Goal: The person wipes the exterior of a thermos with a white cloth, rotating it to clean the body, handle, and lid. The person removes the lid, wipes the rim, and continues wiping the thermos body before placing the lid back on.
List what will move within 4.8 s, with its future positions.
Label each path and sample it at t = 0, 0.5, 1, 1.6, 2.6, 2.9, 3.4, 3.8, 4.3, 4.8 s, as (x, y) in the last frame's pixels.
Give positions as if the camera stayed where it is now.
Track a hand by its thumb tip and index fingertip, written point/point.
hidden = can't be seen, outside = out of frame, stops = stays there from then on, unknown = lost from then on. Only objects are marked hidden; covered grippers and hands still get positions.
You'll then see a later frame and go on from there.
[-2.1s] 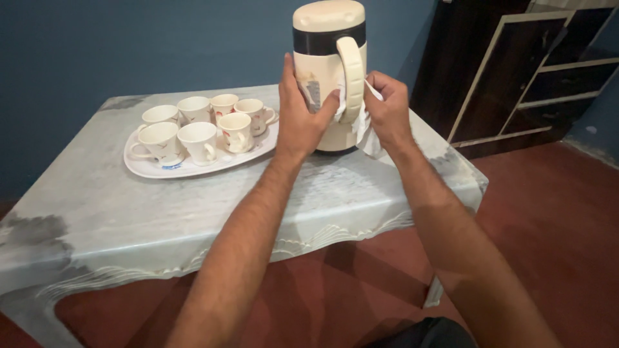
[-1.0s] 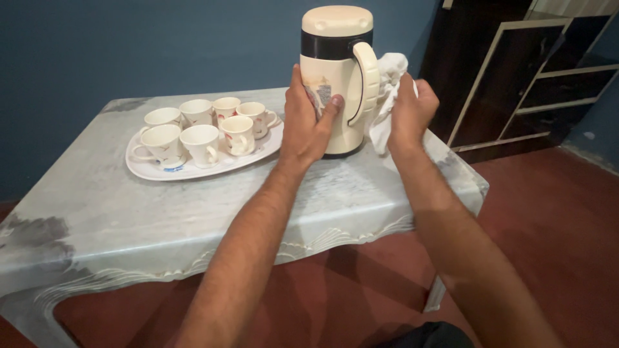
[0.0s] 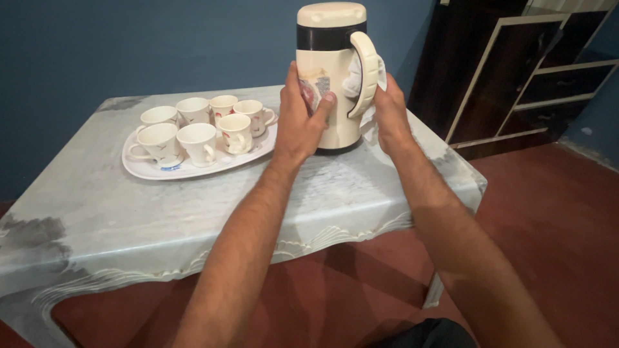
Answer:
white cloth: (368, 89) (368, 95) (366, 100) (370, 105) (380, 101) (380, 90) (383, 90) (372, 97) (374, 104) (372, 106)
left hand: (332, 96)/(292, 65) (344, 100)/(322, 73) (329, 98)/(324, 93) (329, 89)/(286, 64) (348, 110)/(290, 67) (348, 107)/(289, 66) (347, 109)/(288, 66) (343, 107)/(283, 64) (338, 105)/(334, 95) (336, 104)/(322, 84)
right hand: (367, 79)/(363, 73) (360, 82)/(358, 71) (358, 86)/(348, 80) (361, 85)/(353, 83) (379, 77)/(380, 81) (368, 82)/(373, 70) (368, 82)/(383, 59) (374, 85)/(374, 62) (365, 84)/(367, 73) (362, 82)/(361, 64)

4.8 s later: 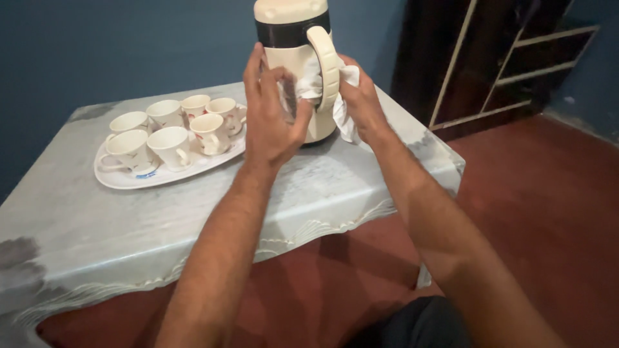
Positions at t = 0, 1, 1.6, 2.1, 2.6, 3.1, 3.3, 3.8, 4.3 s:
white cloth: (341, 97) (341, 90) (334, 109) (336, 110) (331, 103) (334, 105) (335, 103) (330, 102) (332, 91)
left hand: (303, 98)/(286, 77) (304, 104)/(294, 106) (310, 96)/(256, 46) (306, 91)/(292, 90) (293, 77)/(280, 80) (296, 82)/(279, 95) (299, 84)/(274, 75) (296, 85)/(282, 83) (307, 90)/(286, 85)
right hand: (331, 72)/(330, 54) (327, 77)/(320, 72) (332, 73)/(323, 67) (333, 76)/(322, 69) (335, 71)/(319, 71) (339, 67)/(352, 47) (331, 72)/(340, 53) (343, 86)/(329, 58) (333, 71)/(337, 62)

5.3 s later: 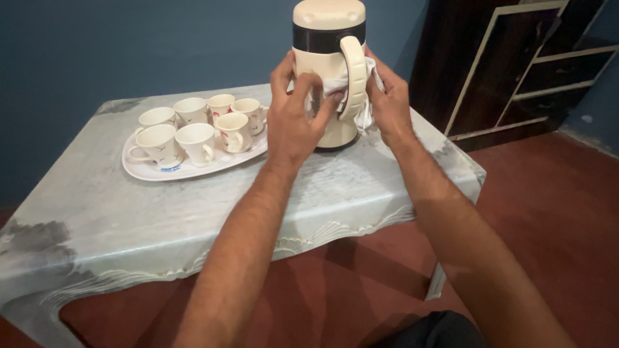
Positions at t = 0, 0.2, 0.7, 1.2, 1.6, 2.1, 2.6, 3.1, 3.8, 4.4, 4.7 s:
white cloth: (362, 93) (359, 90) (341, 88) (354, 91) (350, 91) (339, 86) (351, 87) (343, 85) (357, 88) stops
left hand: (336, 98)/(320, 85) (329, 92)/(321, 84) (310, 82)/(302, 70) (332, 97)/(306, 69) (319, 91)/(309, 64) (318, 85)/(303, 63) (312, 89)/(307, 74) (321, 87)/(301, 65) (321, 87)/(317, 84) (316, 99)/(291, 55) (328, 102)/(287, 53)
right hand: (360, 72)/(365, 48) (358, 72)/(364, 49) (356, 81)/(362, 51) (354, 81)/(364, 53) (359, 79)/(363, 55) (351, 85)/(355, 60) (361, 78)/(353, 69) (353, 81)/(355, 60) (365, 74)/(356, 70) stops

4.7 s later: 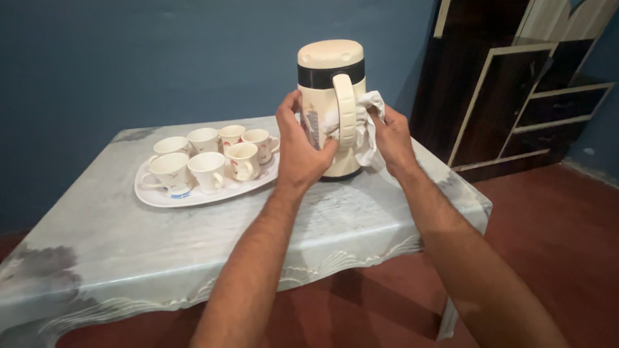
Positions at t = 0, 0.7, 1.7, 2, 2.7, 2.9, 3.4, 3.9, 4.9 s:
white cloth: (363, 126) (363, 121) (368, 120) (366, 118) (368, 111) (365, 115) (367, 126) (365, 120) (366, 120)
left hand: (334, 136)/(296, 92) (343, 138)/(292, 93) (343, 148)/(292, 101) (342, 146)/(292, 100) (348, 155)/(290, 100) (347, 155)/(288, 101) (348, 154)/(289, 101) (346, 156)/(288, 104) (346, 156)/(284, 105)
right hand: (368, 107)/(357, 104) (369, 108)/(377, 99) (385, 115)/(384, 112) (382, 105)/(367, 108) (375, 106)/(376, 91) (375, 103)/(359, 98) (378, 114)/(362, 120) (373, 109)/(356, 110) (369, 111)/(359, 101)

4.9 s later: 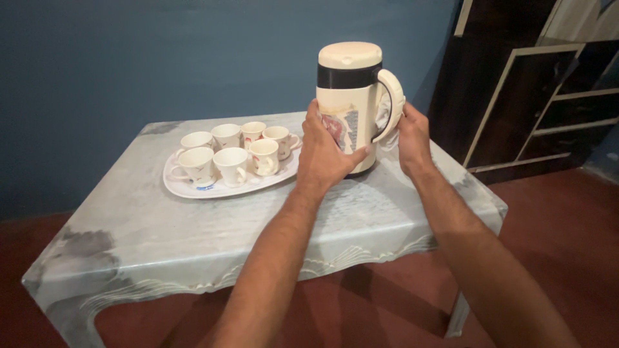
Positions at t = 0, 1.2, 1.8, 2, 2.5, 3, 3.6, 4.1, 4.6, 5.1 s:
white cloth: (388, 118) (403, 100) (404, 55) (366, 48) (349, 63) (357, 59) (362, 102) (361, 96) (364, 98) (332, 42)
left hand: (369, 152)/(311, 101) (366, 153)/(309, 102) (366, 155)/(297, 101) (368, 152)/(312, 99) (365, 151)/(306, 99) (367, 151)/(309, 100) (369, 152)/(318, 104) stops
right hand: (392, 109)/(382, 99) (398, 98)/(398, 87) (407, 59)/(410, 32) (378, 57)/(370, 28) (347, 36)/(347, 41) (369, 31)/(356, 18) (332, 41)/(332, 42) (344, 33)/(353, 44) (339, 34)/(342, 37) (337, 48)/(330, 36)

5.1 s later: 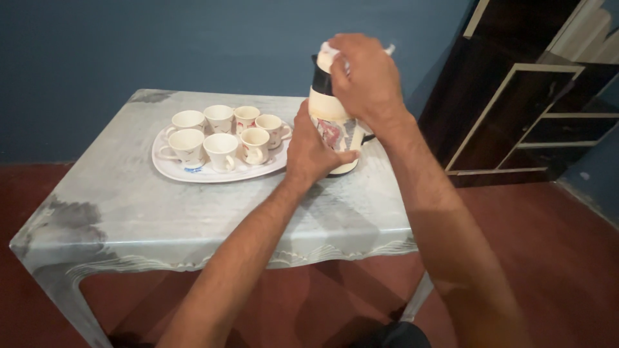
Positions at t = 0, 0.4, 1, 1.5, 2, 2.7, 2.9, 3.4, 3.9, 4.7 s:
white cloth: (334, 50) (368, 94) (395, 95) (388, 141) (379, 151) (377, 136) (378, 133) (371, 163) (372, 134) (376, 151)
left hand: (357, 155)/(314, 100) (358, 157)/(311, 100) (357, 153)/(313, 99) (360, 153)/(319, 100) (365, 149)/(322, 102) (358, 140)/(306, 101) (341, 138)/(308, 101) (358, 143)/(305, 110) (348, 143)/(297, 106) (364, 123)/(306, 80)
right hand: (338, 58)/(333, 43) (359, 43)/(352, 40) (387, 78)/(377, 82) (380, 125)/(373, 125) (372, 125)/(362, 123) (386, 119)/(382, 108) (393, 117)/(386, 108) (370, 139)/(362, 140) (393, 119)/(383, 103) (378, 121)/(371, 118)

